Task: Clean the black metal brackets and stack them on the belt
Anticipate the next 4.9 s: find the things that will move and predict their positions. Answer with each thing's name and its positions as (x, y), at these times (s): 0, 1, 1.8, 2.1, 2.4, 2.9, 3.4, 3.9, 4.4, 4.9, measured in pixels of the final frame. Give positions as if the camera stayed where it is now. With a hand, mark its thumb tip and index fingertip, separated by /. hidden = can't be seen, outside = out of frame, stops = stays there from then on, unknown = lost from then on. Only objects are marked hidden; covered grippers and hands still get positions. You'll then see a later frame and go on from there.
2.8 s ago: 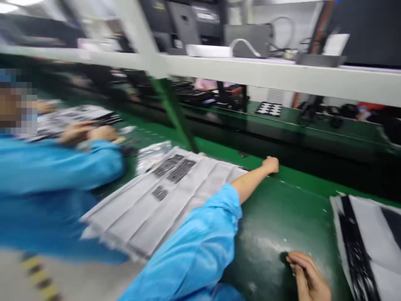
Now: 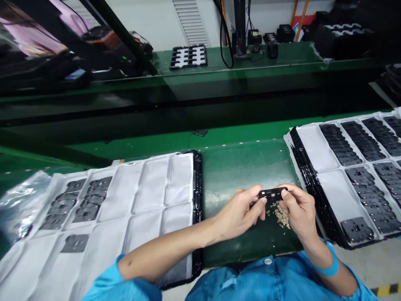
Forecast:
left hand: (268, 199)/(259, 209) (267, 202)/(261, 212) (260, 191)/(255, 205) (259, 193)/(254, 205) (260, 194)/(255, 205) (260, 193)/(255, 205) (259, 192)/(255, 204) (259, 191)/(254, 203) (257, 194)/(254, 203) (257, 196)/(258, 198)
right hand: (281, 189)/(274, 193) (282, 196)/(274, 197) (274, 203)/(265, 198) (273, 205)/(263, 197) (274, 204)/(264, 198) (274, 204)/(264, 198) (274, 205)/(264, 200) (273, 204)/(263, 199) (272, 204)/(263, 200) (277, 198)/(272, 197)

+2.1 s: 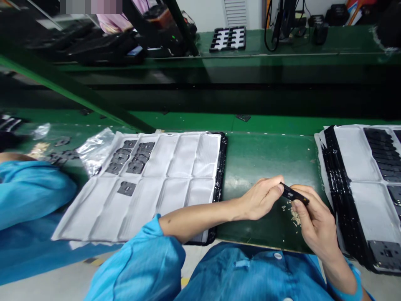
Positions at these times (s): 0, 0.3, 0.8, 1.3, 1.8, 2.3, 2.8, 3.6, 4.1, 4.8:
black metal bracket: (294, 195) (294, 195) (294, 195) (293, 194) (292, 194) (292, 194) (297, 189) (293, 186) stops
left hand: (282, 185)/(275, 196) (283, 187)/(276, 196) (283, 186)/(276, 197) (282, 185)/(276, 196) (282, 184)/(275, 195) (279, 187)/(274, 195) (280, 188)/(279, 191) (286, 182)/(281, 187) (284, 180)/(283, 184) (283, 183)/(291, 180)
right hand: (295, 201)/(285, 191) (295, 201)/(286, 192) (296, 200)/(286, 192) (295, 202)/(285, 194) (294, 201)/(285, 193) (293, 201)/(285, 194) (300, 195)/(294, 194) (304, 200)/(295, 199) (299, 196)/(294, 202) (297, 193)/(292, 203)

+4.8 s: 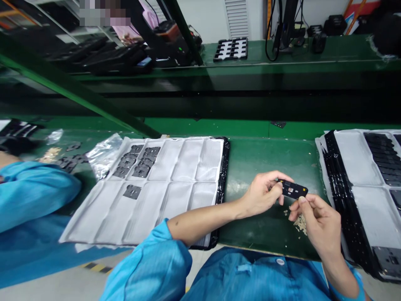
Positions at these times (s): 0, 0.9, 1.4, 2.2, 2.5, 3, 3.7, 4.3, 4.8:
black metal bracket: (293, 190) (292, 190) (290, 193) (293, 198) (294, 201) (293, 202) (287, 204) (336, 200) (388, 250)
left hand: (284, 187)/(293, 184) (285, 183)/(291, 184) (284, 185)/(291, 189) (289, 192)/(295, 197) (289, 196)/(295, 201) (291, 199)/(295, 199) (283, 196)/(289, 202) (342, 191)/(332, 188) (400, 251)/outside
right hand: (298, 197)/(294, 207) (296, 196)/(292, 208) (297, 200)/(294, 192) (304, 196)/(299, 198) (305, 196)/(302, 203) (303, 197)/(298, 201) (299, 202)/(297, 209) (307, 220)/(305, 213) (287, 239)/(286, 233)

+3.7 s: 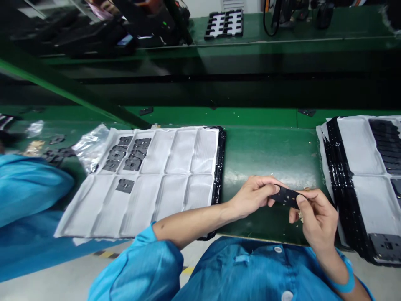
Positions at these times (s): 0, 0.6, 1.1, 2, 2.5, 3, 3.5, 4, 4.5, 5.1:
black metal bracket: (286, 196) (342, 193) (389, 239) hidden hidden hidden (387, 238) stops
black metal bracket: (214, 106) hidden hidden hidden (219, 101) (233, 92) (278, 173) (313, 191) (309, 198) (279, 177)
pile of tan paper scraps: (300, 216) (300, 216) (300, 216) (300, 216) (300, 216) (300, 216) (300, 216) (300, 216) (300, 216) (298, 205)
left hand: (282, 188)/(288, 194) (345, 183)/(334, 180) (396, 238)/(400, 235) (391, 212)/(390, 223) (228, 99)/(221, 95) (247, 100)/(244, 97) (275, 170)/(270, 173) (302, 180)/(297, 185) (298, 184)/(292, 190) (276, 168)/(267, 176)
right hand: (299, 195)/(296, 200) (307, 212)/(304, 205) (285, 229)/(284, 223) (291, 220)/(285, 221) unknown

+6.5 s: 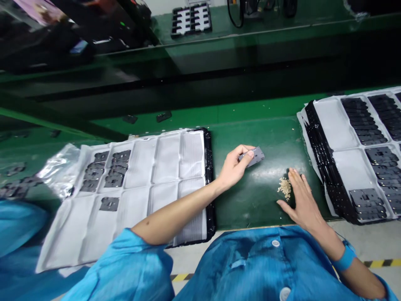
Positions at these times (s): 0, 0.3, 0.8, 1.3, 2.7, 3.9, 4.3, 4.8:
black metal bracket: (253, 156) (258, 157) (256, 155) (266, 160) (292, 189) (293, 183) (289, 177) (284, 176)
left hand: (254, 151)/(249, 160) (260, 152)/(255, 160) (259, 150)/(250, 160) (266, 154)/(269, 160) (295, 185)/(281, 191) (273, 187)/(282, 165) (290, 186)/(283, 188) (282, 176)/(279, 192)
right hand: (279, 196)/(289, 171) (266, 184)/(276, 159) (274, 169)/(280, 149) (304, 159)/(293, 160) (319, 159)/(317, 165) (302, 185)/(303, 175) (298, 181)/(296, 173) (295, 173)/(288, 173)

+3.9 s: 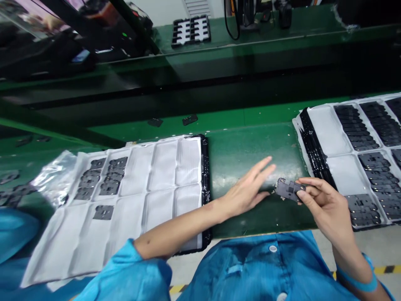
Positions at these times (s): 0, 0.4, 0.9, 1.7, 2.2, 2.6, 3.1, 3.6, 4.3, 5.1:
black metal bracket: (289, 190) (284, 184) (280, 182) (278, 181) (275, 180) (274, 178) (272, 177) (270, 178) (273, 175) (275, 175)
left hand: (269, 194)/(278, 171) (284, 194)/(278, 195) (277, 184)/(274, 199) (273, 183)/(272, 197) (272, 181)/(269, 196) (272, 178)/(268, 193) (263, 173)/(264, 189) (262, 171)/(259, 186) (270, 194)/(270, 183) (268, 175)/(271, 183)
right hand: (298, 191)/(298, 182) (293, 188)/(291, 180) (289, 180)/(283, 179) (284, 177)/(279, 177) (285, 184)/(278, 177) (282, 181)/(277, 176) (280, 181)/(273, 177) (279, 184)/(269, 180) (285, 176)/(278, 171) (282, 176)/(276, 179)

